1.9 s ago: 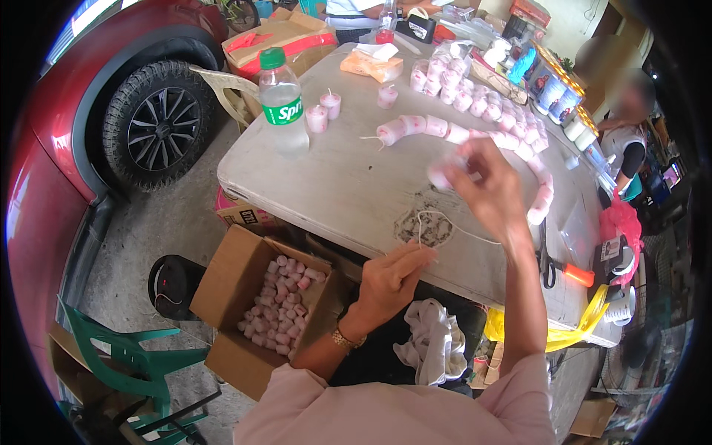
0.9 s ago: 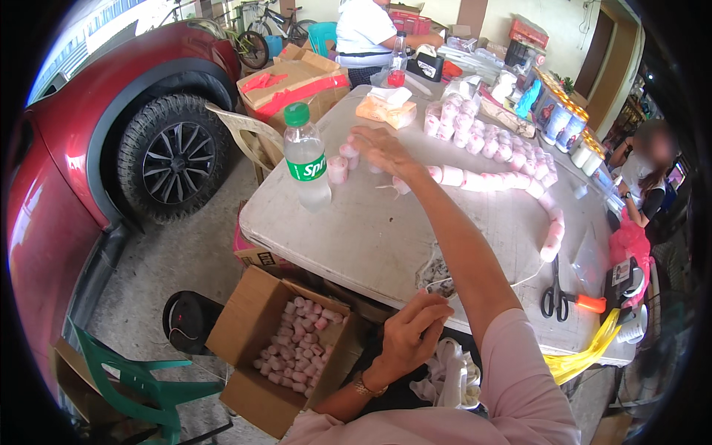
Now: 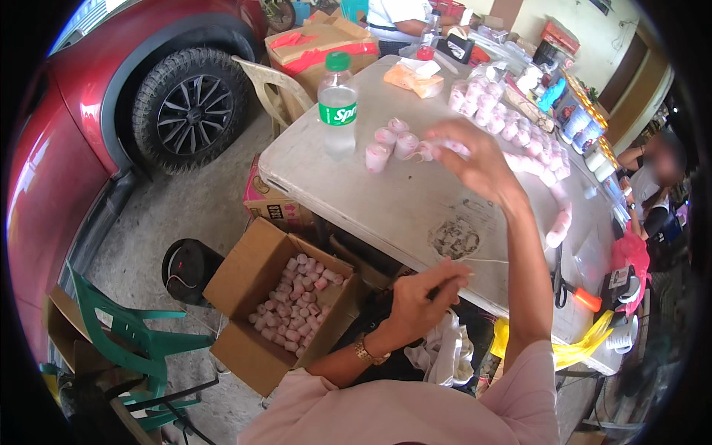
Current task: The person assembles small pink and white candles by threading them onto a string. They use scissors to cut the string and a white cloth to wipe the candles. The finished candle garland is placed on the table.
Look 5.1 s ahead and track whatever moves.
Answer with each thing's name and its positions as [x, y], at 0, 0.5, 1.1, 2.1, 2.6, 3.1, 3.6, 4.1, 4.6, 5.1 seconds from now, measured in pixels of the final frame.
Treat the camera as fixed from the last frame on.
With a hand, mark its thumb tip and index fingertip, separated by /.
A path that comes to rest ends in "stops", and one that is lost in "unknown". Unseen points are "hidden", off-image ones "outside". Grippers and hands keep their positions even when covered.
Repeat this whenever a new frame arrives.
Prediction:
garland of pink candles on a string: [525, 165] [584, 202] [574, 200] [537, 184] [531, 181] [531, 181] [530, 179] [533, 181] [530, 179] [523, 171]
left hand: [459, 282]/[465, 273] [497, 311]/[500, 308] [502, 305]/[510, 297] [497, 304]/[498, 297] [492, 302]/[495, 296] [494, 293]/[498, 287] [501, 301]/[503, 291] [500, 312]/[505, 306] [499, 316]/[511, 308] [491, 307]/[500, 304]
right hand: [431, 157]/[425, 142] [509, 325]/[516, 316] [503, 324]/[511, 317] [505, 312]/[515, 301] [502, 304]/[512, 293] [506, 301]/[520, 297] [506, 297]/[517, 296] [511, 304]/[521, 304] [515, 308]/[524, 310] [502, 312]/[513, 306]

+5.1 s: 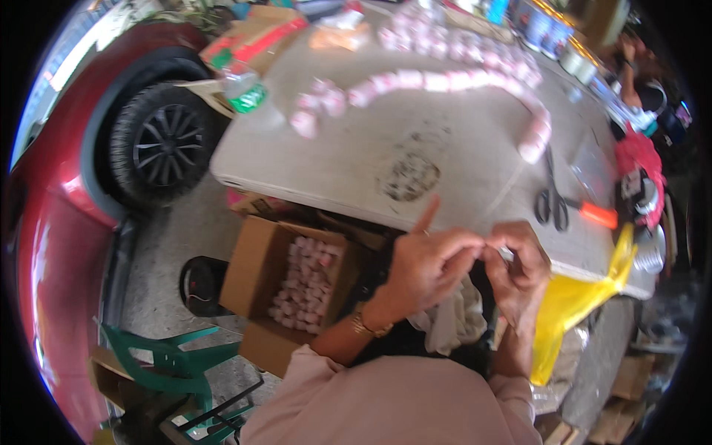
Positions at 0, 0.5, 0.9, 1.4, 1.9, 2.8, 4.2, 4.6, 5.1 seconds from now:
small whitish candle: hidden hidden hidden [456, 215] [358, 264] [410, 280] [441, 287] [441, 253] [441, 250]
white cloth: [454, 317] [454, 317] [454, 317] [454, 317] [435, 306] [461, 324] [501, 282] [488, 299] [490, 300]
left hand: [469, 247]/[477, 242] [431, 242]/[435, 228] [524, 167]/[534, 128] [459, 223]/[463, 200] [368, 249]/[381, 243] [426, 263]/[434, 269] [461, 271]/[454, 251] [480, 242]/[464, 250] [478, 244]/[465, 253]
right hand: [485, 250]/[493, 241] [480, 265]/[487, 244] [543, 203]/[538, 193] [508, 159]/[502, 144] [450, 301]/[456, 295] [490, 304]/[490, 289] [473, 267]/[475, 250] [474, 251]/[476, 237] [486, 250]/[478, 233]

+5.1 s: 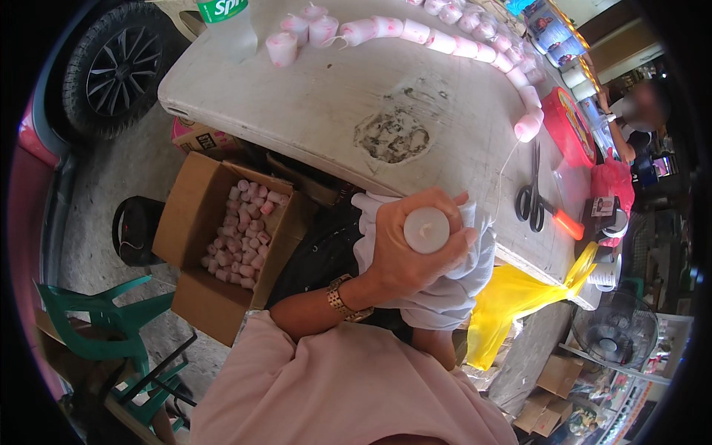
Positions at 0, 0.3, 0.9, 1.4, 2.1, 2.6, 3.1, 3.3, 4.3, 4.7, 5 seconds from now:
small whitish candle: [426, 229] [426, 227] [416, 218] [332, 175] [346, 180] [344, 177] [341, 172] [336, 167] [346, 182] stops
white cloth: [451, 284] [453, 282] [445, 280] [390, 295] [393, 275] stops
yellow plastic bag: [512, 303] [512, 303] [512, 303] [512, 303] [512, 303] [506, 285] [497, 279] [491, 269] [499, 275] stops
left hand: [469, 231]/[454, 239] [470, 230]/[453, 237] [451, 220]/[436, 220] [316, 136]/[341, 147] [339, 161]/[353, 156] [337, 153]/[356, 151] [339, 148]/[353, 149] [338, 144]/[349, 145] [343, 156]/[356, 161] [343, 162]/[357, 166] [346, 160]/[361, 167]
right hand: [457, 231]/[449, 211] [452, 229]/[450, 207] [436, 244]/[432, 231] [429, 286]/[428, 270] [578, 216]/[577, 213] [580, 286]/[581, 277] [567, 290]/[576, 289] [555, 278]/[567, 277] [580, 221]/[581, 217] [569, 197]/[568, 193] [571, 208]/[571, 208]

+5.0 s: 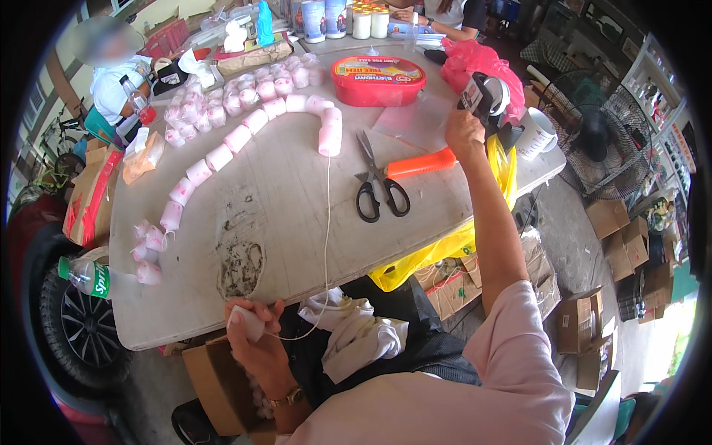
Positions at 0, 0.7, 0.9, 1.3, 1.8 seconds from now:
right hand: [453, 127]/[454, 126] [469, 166]/[469, 168] [478, 169]/[477, 171] [465, 161]/[460, 157] [487, 194]/[488, 192]

